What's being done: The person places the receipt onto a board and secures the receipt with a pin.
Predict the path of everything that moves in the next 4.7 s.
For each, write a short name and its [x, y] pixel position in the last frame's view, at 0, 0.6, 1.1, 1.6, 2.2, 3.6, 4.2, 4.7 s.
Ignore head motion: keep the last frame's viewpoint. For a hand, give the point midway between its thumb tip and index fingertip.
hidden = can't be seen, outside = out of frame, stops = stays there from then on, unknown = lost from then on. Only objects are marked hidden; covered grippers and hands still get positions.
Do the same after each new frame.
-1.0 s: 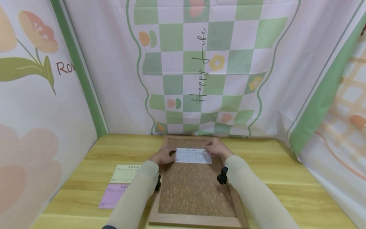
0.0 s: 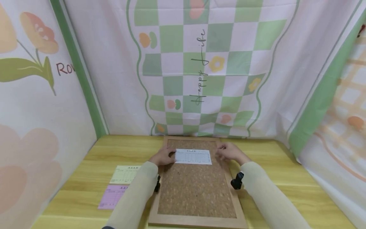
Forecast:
left hand: [184, 155] [184, 155] [184, 155] [184, 154] [183, 153] [162, 157] [147, 160] [136, 167]
right hand: [224, 151] [228, 154] [230, 158] stops

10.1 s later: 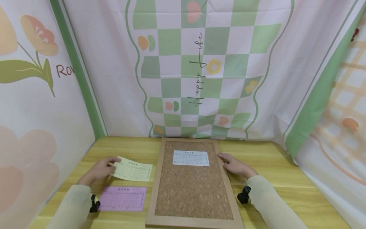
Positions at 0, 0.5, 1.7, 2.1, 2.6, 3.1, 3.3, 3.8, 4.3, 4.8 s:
yellow receipt: [132, 170] [132, 168] [133, 164] [133, 163] [135, 162] [140, 161] [142, 161] [147, 160] [152, 160] [159, 162]
left hand: [126, 165] [126, 162] [126, 156] [126, 155] [127, 154] [132, 154] [134, 154] [139, 153] [144, 154] [152, 155]

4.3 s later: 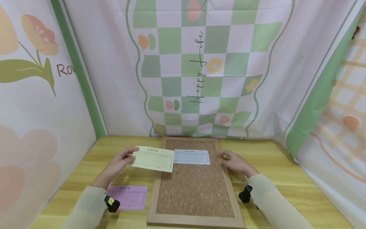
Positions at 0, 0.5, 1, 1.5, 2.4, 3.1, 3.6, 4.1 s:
yellow receipt: [153, 159] [160, 160] [166, 161] [172, 162] [179, 163] [184, 162] [187, 163] [190, 166]
left hand: [145, 153] [152, 154] [158, 154] [163, 155] [170, 157] [174, 160] [177, 161] [181, 165]
right hand: [226, 157] [222, 156] [214, 160] [208, 164] [204, 167] [207, 165] [212, 165] [215, 168]

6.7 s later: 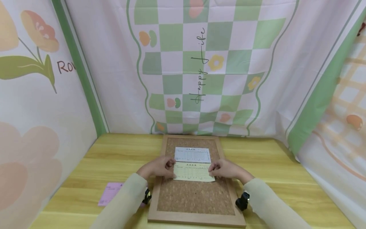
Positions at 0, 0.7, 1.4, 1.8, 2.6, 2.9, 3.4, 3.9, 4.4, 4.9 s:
right hand: [217, 173] [217, 173] [218, 172] [219, 170] [233, 166] [239, 168] [246, 172] [249, 177] stops

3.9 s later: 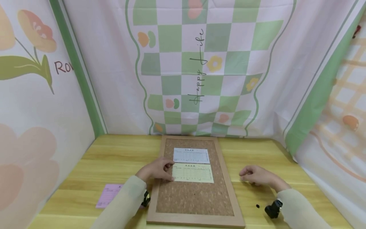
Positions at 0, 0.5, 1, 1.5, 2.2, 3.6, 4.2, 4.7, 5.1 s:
white push pin: [242, 179] [241, 178] [241, 178] [241, 177] [241, 176] [232, 172] [223, 168] [218, 165] [212, 164]
right hand: [248, 177] [249, 178] [250, 178] [249, 177] [249, 175] [240, 171] [231, 168] [225, 165] [220, 163]

